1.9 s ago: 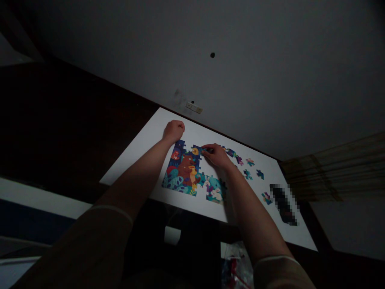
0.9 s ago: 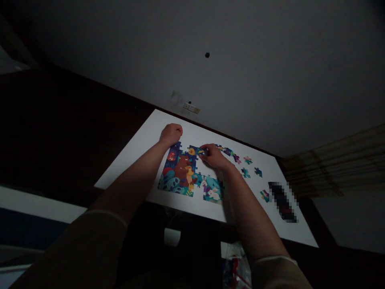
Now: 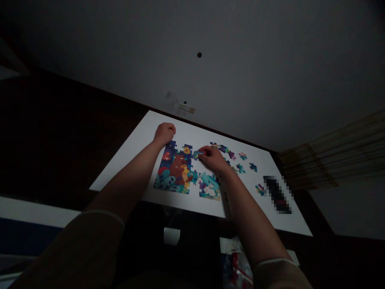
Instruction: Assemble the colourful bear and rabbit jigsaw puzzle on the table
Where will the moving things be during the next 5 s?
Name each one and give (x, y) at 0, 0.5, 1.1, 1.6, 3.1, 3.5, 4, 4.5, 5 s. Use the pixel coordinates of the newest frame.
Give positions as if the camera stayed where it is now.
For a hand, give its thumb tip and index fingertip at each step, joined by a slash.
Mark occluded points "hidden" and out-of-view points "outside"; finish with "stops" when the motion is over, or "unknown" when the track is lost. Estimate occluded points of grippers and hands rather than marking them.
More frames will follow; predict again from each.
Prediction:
dark blue and yellow-green puzzle piece: (197, 154) (218, 157) (255, 191) (262, 193) (254, 190) (255, 189) (253, 189) hidden hidden
left hand: (172, 134)/(175, 135) (173, 134)/(175, 134) (171, 133)/(172, 133) (176, 133)/(178, 134) (175, 174)/(172, 160) (175, 174)/(172, 160) (176, 173)/(173, 159) (176, 175)/(174, 160) (176, 178)/(174, 162)
right hand: (198, 156)/(199, 154) (218, 157)/(219, 156) (256, 189)/(257, 190) (261, 190)/(259, 189) (250, 190)/(247, 185) (254, 190)/(249, 185) (249, 189)/(247, 184) (238, 176)/(236, 171) (231, 173)/(228, 163)

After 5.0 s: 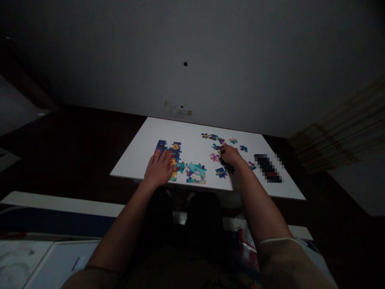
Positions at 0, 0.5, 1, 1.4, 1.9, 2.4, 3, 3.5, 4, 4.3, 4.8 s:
yellow-green edge puzzle piece: hidden hidden hidden (224, 152) (224, 152) (206, 166) (205, 169) stops

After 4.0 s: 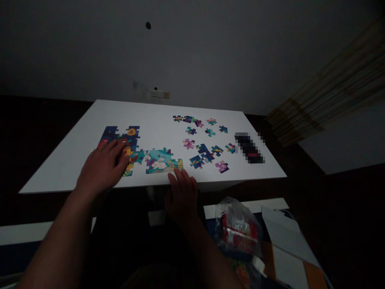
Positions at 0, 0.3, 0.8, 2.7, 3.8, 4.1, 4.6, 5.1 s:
teal and purple edge puzzle piece: (231, 148) (231, 148) (231, 148) (199, 139) (142, 167) (140, 169) (142, 165) (142, 170)
left hand: (127, 154)/(125, 142) (127, 155)/(127, 144) (125, 154)/(125, 147) (123, 157)/(131, 151) (123, 159)/(130, 153) (123, 158)/(130, 152) (134, 174)/(141, 162) (141, 184)/(146, 168)
right hand: (168, 191)/(168, 172) (168, 191)/(169, 173) (167, 192)/(165, 172) (196, 140)/(202, 134) (143, 167)/(140, 169) (133, 184)/(133, 168) (134, 187)/(134, 166) (142, 194)/(134, 174)

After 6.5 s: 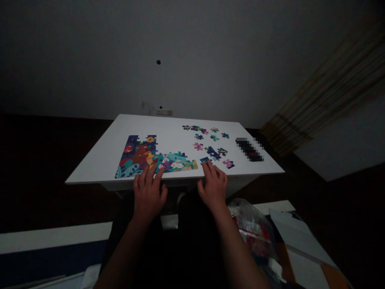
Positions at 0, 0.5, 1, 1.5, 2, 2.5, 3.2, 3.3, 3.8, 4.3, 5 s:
dark blue puzzle piece: (215, 156) (215, 156) (215, 156) (216, 156) (205, 155) (169, 160) stops
right hand: (202, 179)/(202, 164) (203, 182)/(201, 169) (213, 175)/(206, 168) (215, 157)/(220, 154) (203, 156)/(208, 155) (168, 160)/(168, 158) (169, 161)/(167, 159) (170, 161)/(167, 159) (168, 162)/(167, 159) (168, 165)/(166, 159) (168, 170)/(166, 159)

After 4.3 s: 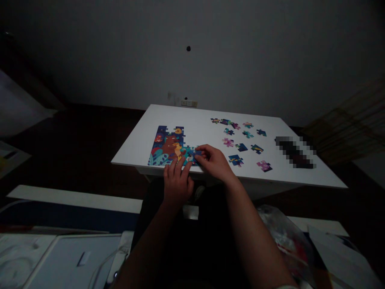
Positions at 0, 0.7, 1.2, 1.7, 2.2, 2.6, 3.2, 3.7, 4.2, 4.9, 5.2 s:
dark blue puzzle piece: (197, 154) (198, 154) (198, 155) (199, 153) (202, 150) (193, 140) (187, 142) stops
right hand: (195, 157)/(193, 152) (195, 162)/(193, 151) (195, 163)/(193, 151) (196, 158)/(195, 151) (199, 152)/(204, 144) (193, 141)/(191, 136) (188, 145)/(183, 140) (194, 143)/(188, 142) (253, 160)/(247, 159) (259, 162)/(254, 162) (259, 165)/(254, 163)

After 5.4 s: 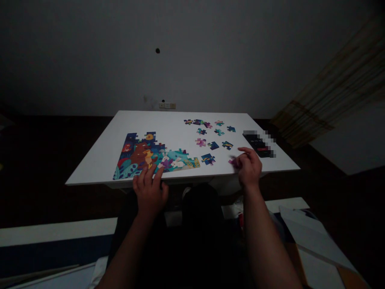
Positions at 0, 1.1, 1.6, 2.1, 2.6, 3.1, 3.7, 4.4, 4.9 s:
right hand: (240, 158)/(238, 152) (210, 148)/(213, 146) (215, 152)/(213, 145) (201, 146)/(203, 142) (201, 148)/(199, 142) (199, 149)/(197, 143) (197, 151)/(193, 144) (208, 143)/(202, 138) (201, 135)/(201, 127)

